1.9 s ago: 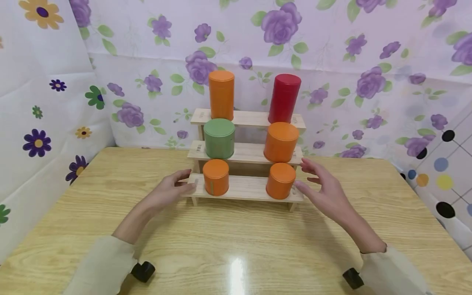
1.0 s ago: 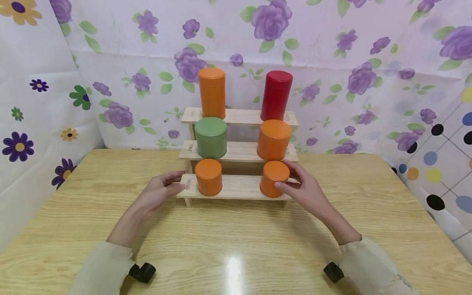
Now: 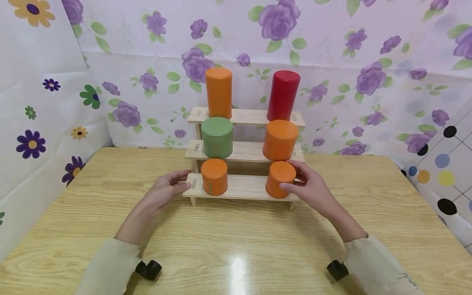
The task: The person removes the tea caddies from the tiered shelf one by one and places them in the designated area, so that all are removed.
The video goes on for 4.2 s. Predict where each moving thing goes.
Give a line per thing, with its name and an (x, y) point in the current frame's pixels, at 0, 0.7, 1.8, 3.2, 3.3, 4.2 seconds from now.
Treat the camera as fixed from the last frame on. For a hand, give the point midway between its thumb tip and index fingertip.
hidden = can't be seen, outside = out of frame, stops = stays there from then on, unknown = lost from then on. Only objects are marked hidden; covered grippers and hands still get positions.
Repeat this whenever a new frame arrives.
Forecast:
small orange tea caddy: (280, 179) (287, 180) (322, 148) (316, 145) (315, 147) (313, 157)
right hand: (278, 172) (286, 171) (321, 138) (314, 137) (313, 139) (312, 150)

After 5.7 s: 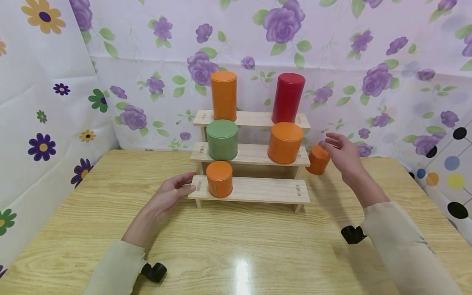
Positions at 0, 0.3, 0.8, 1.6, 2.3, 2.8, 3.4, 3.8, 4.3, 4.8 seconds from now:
small orange tea caddy with a stripe: (220, 179) (220, 179) (220, 179) (220, 179) (220, 179) (220, 179) (220, 179) (220, 180) (221, 180) (229, 180)
right hand: (319, 137) (314, 137) (291, 146) (253, 162) (233, 166) (222, 170) (218, 170) (219, 171) (220, 170) (228, 171)

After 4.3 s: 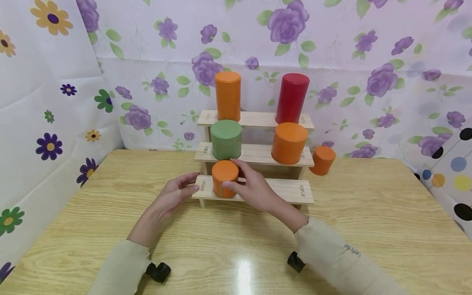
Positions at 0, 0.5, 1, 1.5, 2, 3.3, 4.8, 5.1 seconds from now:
small orange tea caddy with a stripe: (225, 179) (233, 180) (254, 178) (270, 176) (293, 171) (344, 141) (359, 151) (357, 153)
right hand: (224, 170) (231, 171) (253, 168) (270, 167) (292, 161) (343, 133) (358, 143) (356, 145)

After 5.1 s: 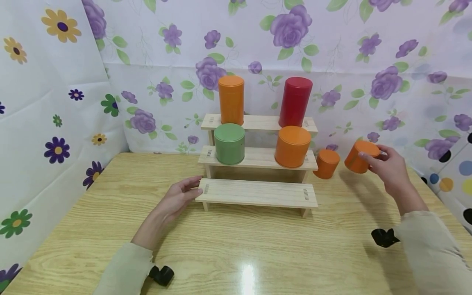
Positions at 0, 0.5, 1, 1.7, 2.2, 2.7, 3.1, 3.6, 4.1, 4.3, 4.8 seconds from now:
small orange tea caddy with a stripe: (361, 157) (358, 162) (357, 165) (354, 166) (356, 170) stops
right hand: (361, 148) (358, 153) (360, 156) (360, 158) (365, 154) (366, 144) (351, 138) (335, 137) (320, 138) (315, 139) (304, 139)

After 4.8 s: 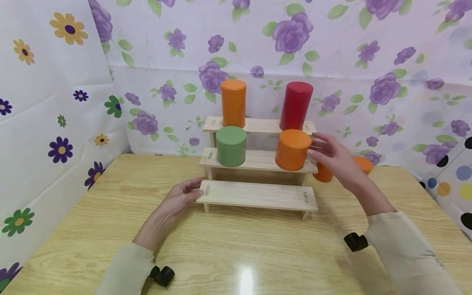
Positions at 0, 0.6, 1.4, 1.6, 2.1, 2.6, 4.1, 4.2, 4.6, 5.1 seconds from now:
wide orange tea caddy: (293, 150) (293, 150) (293, 150) (292, 150) (294, 150) (305, 149) (344, 157) (344, 158) (344, 167) (338, 177)
right hand: (305, 142) (298, 141) (294, 142) (294, 142) (295, 140) (306, 141) (344, 149) (345, 151) (345, 159) (339, 171)

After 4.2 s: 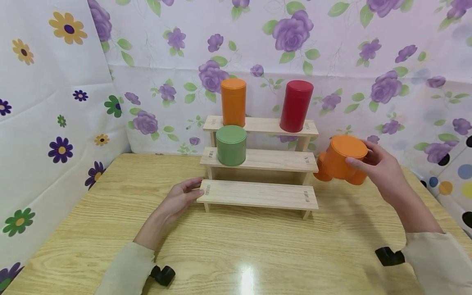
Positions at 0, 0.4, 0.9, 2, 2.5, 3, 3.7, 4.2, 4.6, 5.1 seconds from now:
wide orange tea caddy: (344, 157) (344, 166) (340, 176) (335, 186) stops
right hand: (346, 150) (346, 158) (340, 170) (336, 178) (338, 177) (350, 167) (332, 156) (307, 150) (286, 148) (264, 143)

